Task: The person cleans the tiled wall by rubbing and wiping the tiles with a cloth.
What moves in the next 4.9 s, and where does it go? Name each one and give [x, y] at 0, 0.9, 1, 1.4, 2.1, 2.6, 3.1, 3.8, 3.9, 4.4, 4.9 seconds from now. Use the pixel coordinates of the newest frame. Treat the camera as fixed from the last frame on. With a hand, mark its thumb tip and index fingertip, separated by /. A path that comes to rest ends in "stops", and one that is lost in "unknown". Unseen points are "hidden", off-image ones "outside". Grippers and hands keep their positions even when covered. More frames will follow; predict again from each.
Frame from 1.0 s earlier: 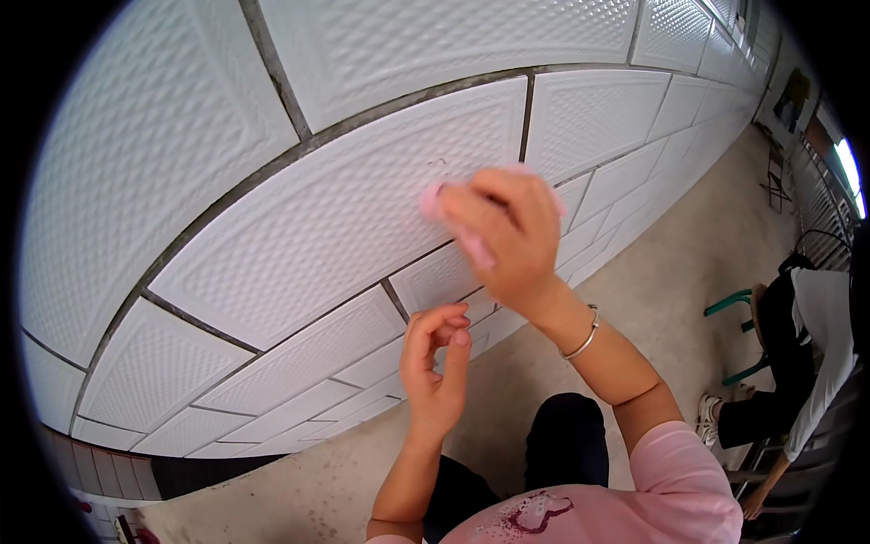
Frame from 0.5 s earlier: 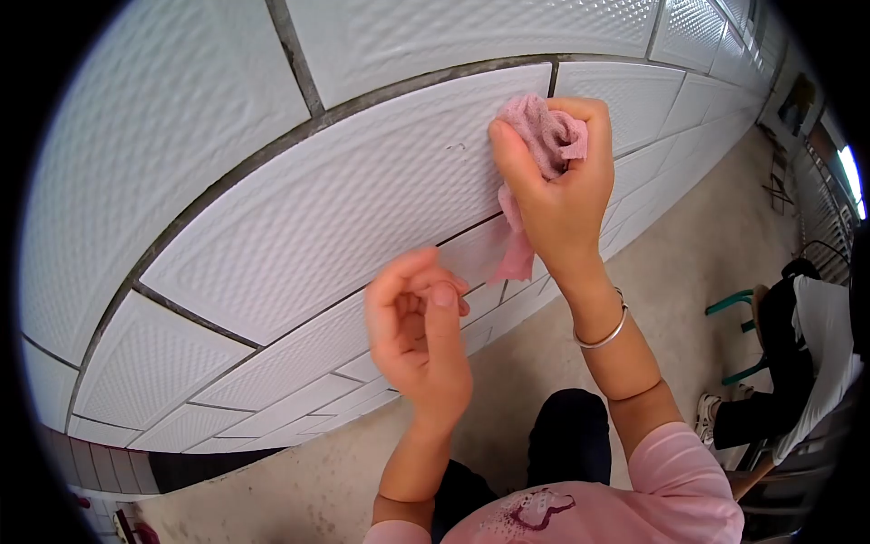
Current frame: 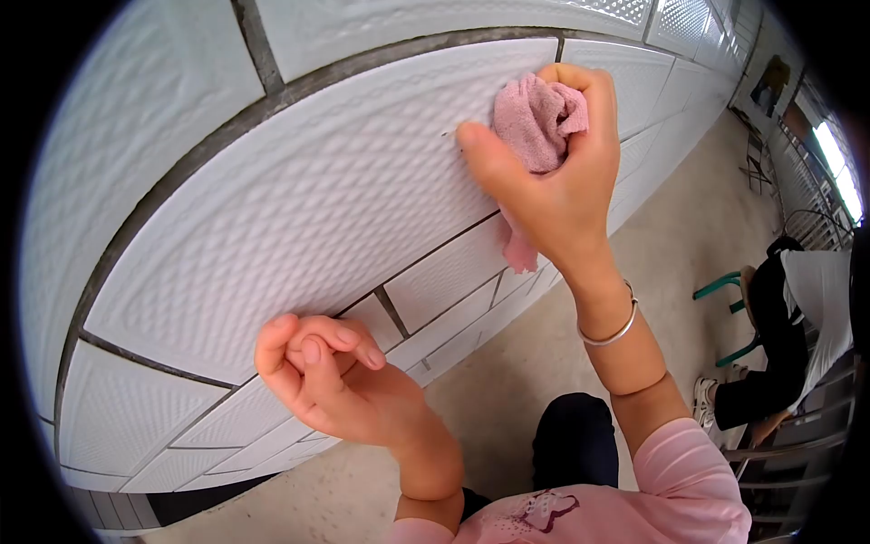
left hand: [298, 341]/[277, 312] [276, 345]/[278, 304] [276, 346]/[277, 304] [275, 349]/[276, 307] [275, 346]/[277, 305] [272, 345]/[279, 308] [276, 339]/[283, 303] [282, 346]/[286, 301] [284, 345]/[289, 299] [280, 343]/[287, 301] [281, 338]/[290, 303]
right hand: [480, 127]/[532, 90] [456, 136]/[532, 99] [454, 136]/[530, 99] [459, 135]/[528, 99] [458, 139]/[518, 106] [463, 138]/[520, 109] [478, 140]/[535, 111] [480, 129]/[536, 113] [480, 127]/[537, 111] [478, 129]/[528, 116] [486, 126]/[531, 118]

